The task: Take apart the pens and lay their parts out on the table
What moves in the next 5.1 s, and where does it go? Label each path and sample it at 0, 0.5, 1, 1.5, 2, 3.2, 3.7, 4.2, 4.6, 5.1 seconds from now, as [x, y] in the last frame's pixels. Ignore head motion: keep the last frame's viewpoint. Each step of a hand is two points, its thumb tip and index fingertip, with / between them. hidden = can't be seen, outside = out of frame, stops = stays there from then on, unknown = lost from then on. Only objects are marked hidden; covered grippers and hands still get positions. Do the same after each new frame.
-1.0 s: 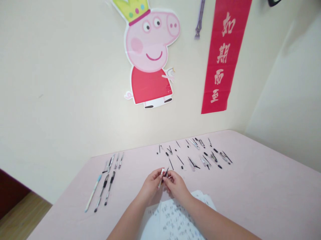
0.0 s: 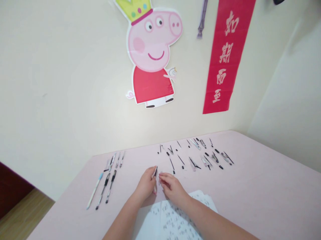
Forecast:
white and pink pen barrel: [155, 185] [154, 188] [157, 179] [160, 173] [161, 170] stops
pink pen cap: hidden [161, 175] [161, 173] [162, 169] stops
left hand: [154, 178]/[158, 168] [150, 185]/[154, 174] [154, 190]/[160, 174] [159, 181]/[163, 171] [159, 177]/[164, 169] [161, 179]/[162, 169] [161, 179]/[163, 169] [146, 170]/[146, 164] [132, 168]/[133, 168] [113, 175]/[114, 173]
right hand: [164, 185]/[156, 178] [156, 201]/[152, 188] [161, 187]/[154, 186] [163, 180]/[156, 173] [163, 179]/[157, 172] [173, 176]/[172, 168] [170, 176]/[168, 170] [166, 184]/[160, 182] [164, 188]/[160, 190] [166, 189]/[161, 194]

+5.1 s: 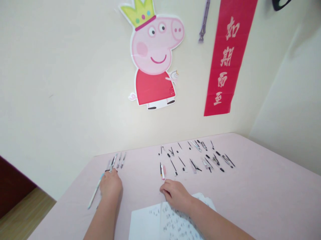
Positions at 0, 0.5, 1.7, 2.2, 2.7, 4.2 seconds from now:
clear pen cap with black clip: hidden hidden [166, 177] [166, 177] [166, 177] [161, 193]
left hand: [114, 175]/[115, 173] [118, 175]/[120, 171] [165, 181]/[166, 182] [164, 182]/[167, 182] [164, 180]/[167, 182] [164, 177]/[162, 175]
right hand: [167, 191]/[162, 195] [166, 190]/[161, 195] [167, 178]/[165, 178] [167, 178]/[165, 179] [167, 177]/[165, 179] [165, 181]/[164, 179]

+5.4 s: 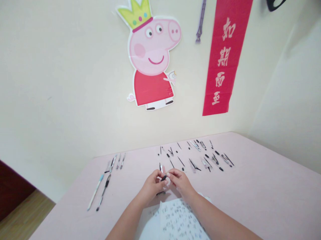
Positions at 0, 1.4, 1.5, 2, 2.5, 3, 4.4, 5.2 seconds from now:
clear pen with black grip: [162, 179] [162, 177] [162, 177] [162, 177] [154, 173] [154, 173] [160, 178] [150, 176]
black ink refill: hidden hidden hidden hidden hidden hidden [167, 174] [172, 169]
left hand: [168, 180]/[163, 180] [167, 176]/[165, 181] [167, 177]/[165, 180] [167, 178]/[163, 180] [160, 174]/[156, 176] [159, 174]/[156, 177] [164, 178]/[163, 181] [153, 176]/[153, 178]
right hand: [167, 174]/[168, 177] [167, 173]/[168, 176] [167, 173]/[168, 175] [168, 172]/[168, 173] [167, 178]/[166, 179] [165, 189]/[162, 191] [171, 169]/[170, 172] [179, 163]/[178, 167]

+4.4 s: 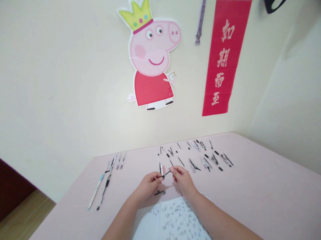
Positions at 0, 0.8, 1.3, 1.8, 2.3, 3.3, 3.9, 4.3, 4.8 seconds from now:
black ink refill with yellow end: [160, 168] [160, 168] [160, 168] [160, 168] [160, 168] [160, 168] [158, 164] [156, 161] [156, 159]
clear pen with black grip: [160, 177] [150, 175] [149, 185] [151, 189] [151, 197] [154, 189] [142, 183] [142, 176] [139, 179]
clear pen cap with black clip: [160, 193] [160, 193] [160, 193] [160, 193] [160, 193] [162, 193] [149, 182] [148, 174] [144, 176]
black ink refill: [167, 173] [172, 169] [159, 182] [159, 186] [158, 188] [162, 190] [151, 177] [149, 172] [146, 174]
left hand: [164, 178]/[163, 181] [153, 176]/[153, 178] [151, 172]/[149, 170] [154, 184]/[151, 181] [148, 198]/[151, 197] [159, 195]/[163, 192] [146, 184]/[150, 182] [145, 176]/[147, 175] [142, 179]/[144, 178]
right hand: [170, 168]/[170, 171] [179, 162]/[178, 166] [165, 182]/[164, 181] [168, 187]/[166, 188] [165, 189]/[164, 190] [169, 176]/[169, 183] [171, 174]/[169, 180] [170, 174]/[169, 180] [156, 175]/[151, 169]

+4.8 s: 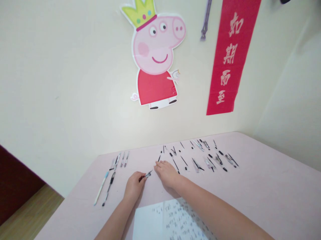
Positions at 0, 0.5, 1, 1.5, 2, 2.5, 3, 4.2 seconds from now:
black ink refill with yellow end: [160, 159] [159, 169] stops
clear pen with black grip: [142, 177] [143, 173] [146, 161] [150, 149] [151, 147] [151, 149] hidden [153, 151]
clear pen cap with black clip: [147, 175] [147, 171] [148, 160] [151, 150] [152, 148] [151, 149] hidden [151, 150]
left hand: [145, 178]/[147, 177] [144, 175]/[146, 174] [146, 163]/[147, 163] [148, 153]/[149, 152] [151, 149]/[148, 149] [150, 154]/[148, 147] [151, 155]/[151, 147] [162, 156]/[163, 153]
right hand: [159, 174]/[155, 168] [159, 187]/[156, 181] [163, 189]/[158, 181] [169, 185]/[161, 179] [169, 183]/[162, 178] [170, 181]/[163, 177] stops

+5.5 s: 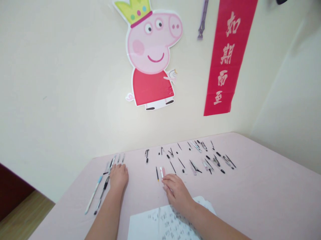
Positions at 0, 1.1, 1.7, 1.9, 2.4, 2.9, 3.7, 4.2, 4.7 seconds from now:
slim translucent grey pen: [123, 159] [124, 162] [144, 181] [151, 185] [158, 194] [157, 195] [157, 197] [155, 195] [156, 192]
right hand: [167, 186]/[160, 183] [167, 186]/[160, 183] [167, 186]/[160, 182] [168, 185]/[161, 182] [163, 186]/[163, 183] [162, 187]/[170, 196] [162, 187]/[173, 194] [163, 187]/[173, 194] [163, 188]/[166, 190]

